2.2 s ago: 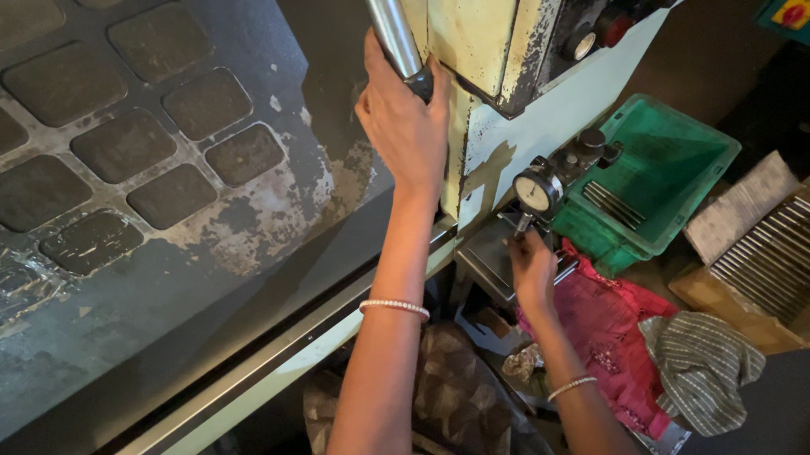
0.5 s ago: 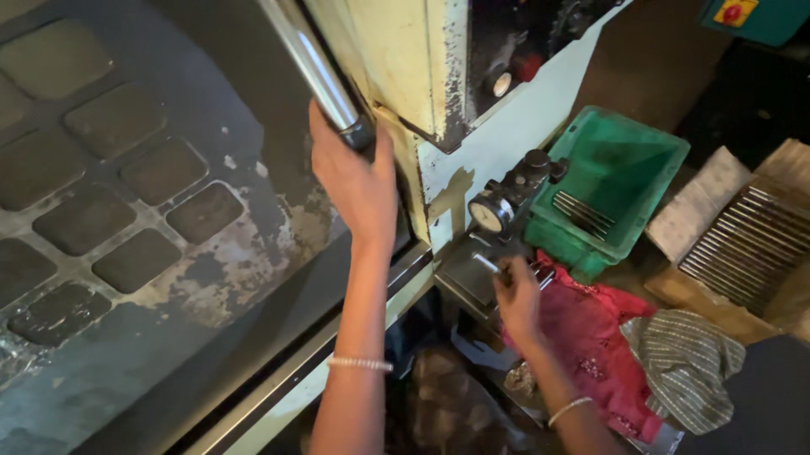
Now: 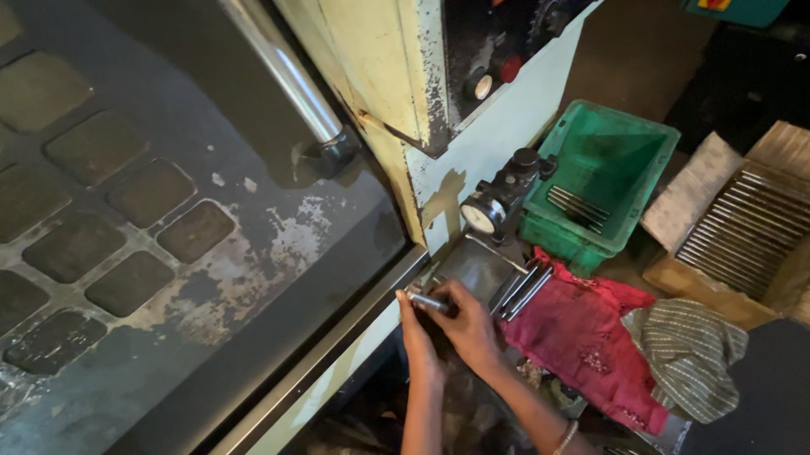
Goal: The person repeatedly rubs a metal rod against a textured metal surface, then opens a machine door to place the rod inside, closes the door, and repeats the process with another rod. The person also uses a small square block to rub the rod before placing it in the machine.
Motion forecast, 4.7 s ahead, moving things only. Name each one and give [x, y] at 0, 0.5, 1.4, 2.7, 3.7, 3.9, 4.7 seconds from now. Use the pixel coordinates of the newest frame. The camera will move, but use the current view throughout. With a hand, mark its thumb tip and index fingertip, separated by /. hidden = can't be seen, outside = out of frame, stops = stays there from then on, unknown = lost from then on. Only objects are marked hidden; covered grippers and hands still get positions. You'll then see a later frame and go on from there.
short metal rod: [430, 302] [428, 298] [416, 303] [418, 316] [429, 328] [463, 284] [420, 287]
square slotted metal block: [415, 294] [409, 310] [414, 324] [408, 330] [366, 302] [353, 309] [393, 360]
square slotted metal block: hidden hidden hidden hidden [396, 328] [417, 305] [410, 318]
left hand: [397, 294]/[416, 286] [380, 302]/[406, 294] [384, 309]/[406, 305] [389, 310]/[409, 318] [352, 316]/[366, 304] [332, 321]/[353, 314] [387, 313]/[406, 325]
right hand: [426, 306]/[435, 296] [417, 307]/[429, 302] [447, 287]/[434, 284] [434, 315]/[438, 287] [417, 334]/[418, 322] [437, 304]/[434, 305] [446, 290]/[430, 292]

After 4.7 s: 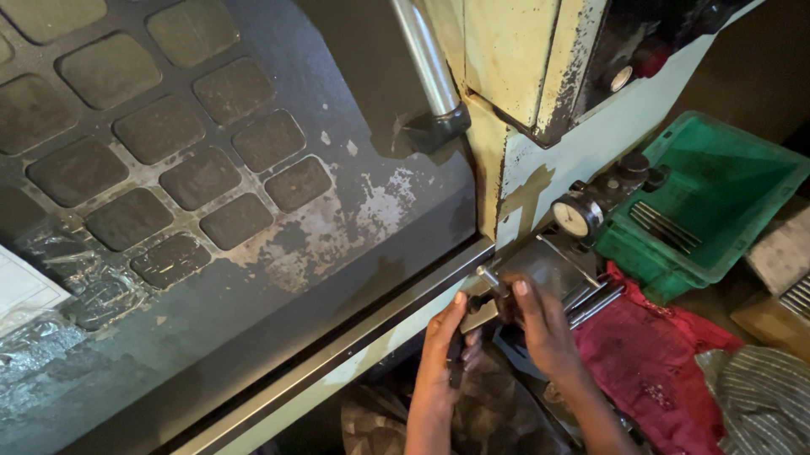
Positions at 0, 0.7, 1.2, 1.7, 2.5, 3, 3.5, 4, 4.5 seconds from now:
short metal rod: [492, 279] [490, 322] [490, 314] [486, 329] [476, 307] [442, 342] [457, 345] [533, 286] [576, 257]
square slotted metal block: [456, 344] [440, 355] [439, 354] [434, 360] [431, 348] hidden hidden hidden hidden
square slotted metal block: [478, 307] [476, 326] [473, 320] [469, 331] [457, 318] hidden hidden hidden hidden
left hand: [457, 297]/[473, 313] [461, 303]/[469, 326] [456, 302]/[468, 320] [454, 309]/[463, 330] [437, 302]/[450, 319] [423, 304]/[448, 306] [427, 305]/[452, 309] [449, 304]/[477, 293] [467, 310]/[482, 304]
right hand: [522, 288]/[500, 287] [508, 341]/[474, 324] [482, 337]/[469, 312] [477, 359]/[467, 341] [472, 319]/[470, 317] [447, 355]/[450, 331] [454, 357]/[458, 328] [521, 297]/[534, 295] [575, 261]/[592, 261]

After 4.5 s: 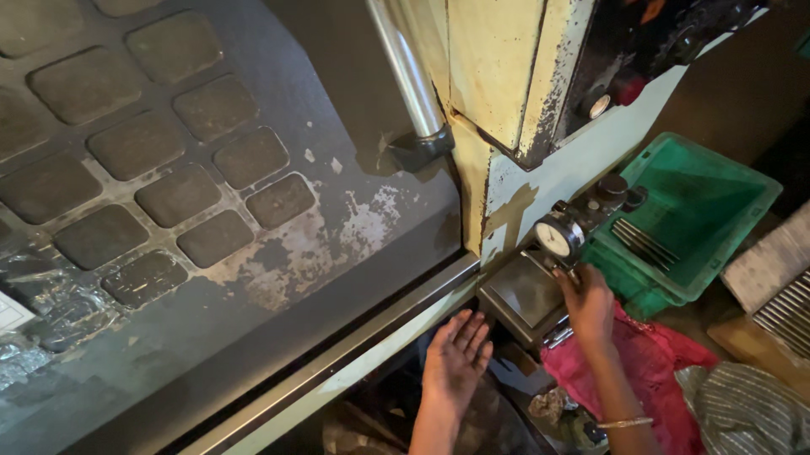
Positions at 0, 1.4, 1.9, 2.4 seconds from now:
short metal rod: [559, 268] [598, 246] [626, 228] hidden
left hand: [452, 322]/[467, 315] [599, 296]/[604, 293] [606, 300]/[612, 297] [706, 346]/[711, 337]
right hand: [558, 272]/[575, 272] [597, 242]/[594, 245] [618, 233]/[619, 229] [758, 306]/[756, 295]

